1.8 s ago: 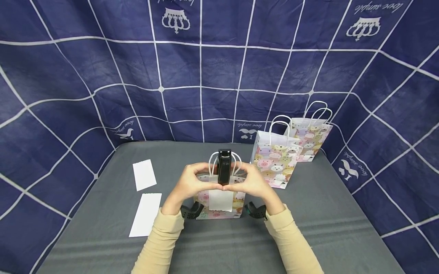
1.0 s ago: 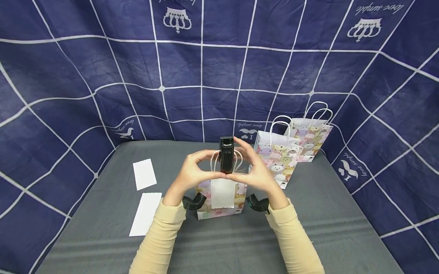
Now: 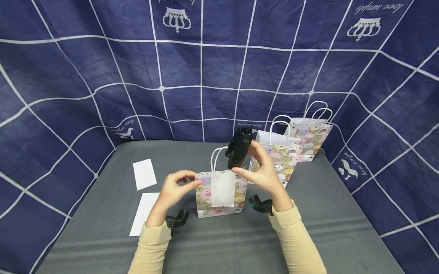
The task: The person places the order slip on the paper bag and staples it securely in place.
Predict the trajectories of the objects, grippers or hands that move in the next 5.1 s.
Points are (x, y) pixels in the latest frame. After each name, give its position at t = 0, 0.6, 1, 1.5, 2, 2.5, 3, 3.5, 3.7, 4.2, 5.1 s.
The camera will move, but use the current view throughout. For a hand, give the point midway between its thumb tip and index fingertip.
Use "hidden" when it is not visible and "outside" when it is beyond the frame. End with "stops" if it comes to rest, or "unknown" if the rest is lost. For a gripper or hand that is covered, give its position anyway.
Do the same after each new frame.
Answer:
black stapler: (239, 148) (246, 149) (264, 150) (268, 162) (282, 172) (298, 182) (305, 190) (312, 195) (314, 198) stops
patterned paper bag with stapled slip: (221, 193) (220, 191) (221, 190) (218, 186) (211, 169) (207, 159) (202, 155) (199, 149) (197, 149) (195, 148) (194, 147)
left hand: (195, 182) (192, 178) (192, 187) (190, 184) (186, 169) (182, 158) (178, 154) (177, 148) (175, 147) (173, 147) (169, 148)
right hand: (236, 157) (249, 155) (267, 157) (272, 169) (287, 179) (304, 189) (311, 196) (317, 199) (318, 202) (318, 204) (321, 205)

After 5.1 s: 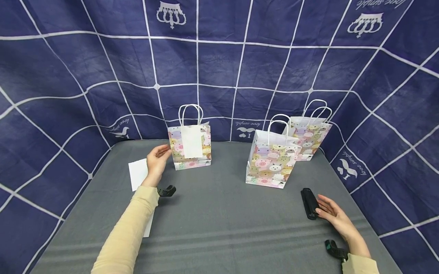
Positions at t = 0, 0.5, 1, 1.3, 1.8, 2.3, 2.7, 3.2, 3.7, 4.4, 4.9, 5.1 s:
left hand: (164, 148) (150, 153) (142, 154) (136, 159) (132, 169) (132, 175) (133, 174) (133, 175) (131, 175) (127, 174) (130, 167) (136, 166)
right hand: (319, 206) (320, 202) (314, 191) (306, 181) (297, 165) (292, 160) (291, 158) (288, 159) (287, 160) (287, 162) stops

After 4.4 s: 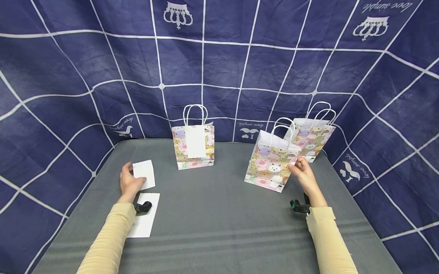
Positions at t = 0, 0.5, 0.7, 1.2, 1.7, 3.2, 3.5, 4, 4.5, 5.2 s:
patterned paper bag with white handles: (272, 161) (270, 162) (269, 163) (262, 167) (257, 169) (239, 171) (235, 173) (235, 175) (235, 178) (236, 181)
short white order slip: (143, 175) (147, 166) (150, 166) (165, 163) (179, 168) (218, 176) (220, 179) (222, 181) (226, 182) (229, 185)
left hand: (131, 172) (133, 166) (140, 165) (156, 162) (170, 165) (206, 177) (209, 180) (209, 182) (212, 183) (214, 188)
right hand: (290, 164) (290, 164) (289, 164) (282, 166) (277, 168) (257, 169) (253, 171) (253, 176) (250, 174) (244, 175)

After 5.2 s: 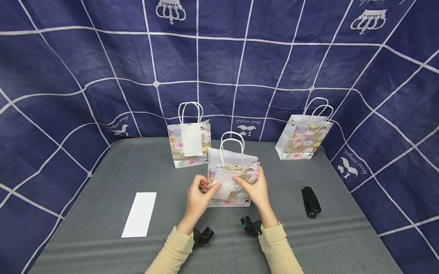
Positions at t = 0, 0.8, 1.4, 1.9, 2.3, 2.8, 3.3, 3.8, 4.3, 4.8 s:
patterned paper bag with white handles: (233, 179) (233, 184) (235, 185) (235, 188) (233, 193) (232, 196) (229, 199) (228, 199) stops
short white order slip: (224, 184) (225, 182) (226, 182) (231, 184) (232, 187) (231, 190) (228, 192) stops
right hand: (240, 173) (244, 173) (246, 169) (245, 173) (244, 177) (242, 178) (238, 180) (237, 180) (236, 182) (235, 183)

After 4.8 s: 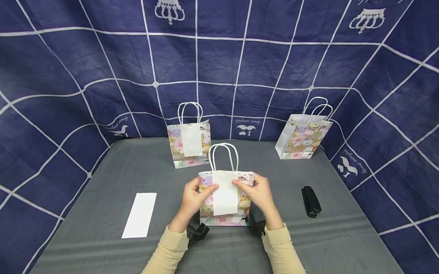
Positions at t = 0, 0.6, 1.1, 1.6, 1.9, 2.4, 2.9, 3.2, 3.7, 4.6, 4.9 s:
black stapler: (311, 202) (311, 202) (311, 202) (311, 202) (311, 202) (311, 202) (311, 202) (311, 201) (310, 197) (309, 186) (307, 182)
right hand: (235, 183) (252, 182) (277, 175) (294, 176) (303, 178) (307, 181) (310, 188) (310, 194) (310, 190) (309, 177) (307, 175)

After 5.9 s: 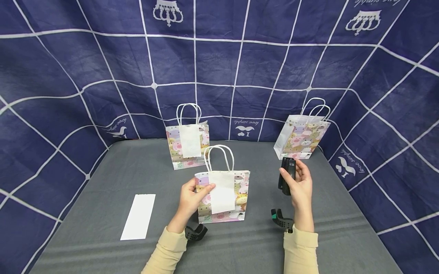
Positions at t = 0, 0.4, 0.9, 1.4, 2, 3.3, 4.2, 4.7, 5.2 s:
black stapler: (287, 176) (277, 178) (263, 174) (239, 171) (232, 165) (224, 163) (225, 165) (222, 170) (221, 172)
short white order slip: (222, 192) (222, 192) (222, 193) (222, 193) (221, 193) (220, 194) (220, 197) (219, 203) (218, 204)
right hand: (287, 165) (278, 164) (267, 159) (241, 155) (231, 149) (219, 151) (221, 154) (218, 160) (215, 163)

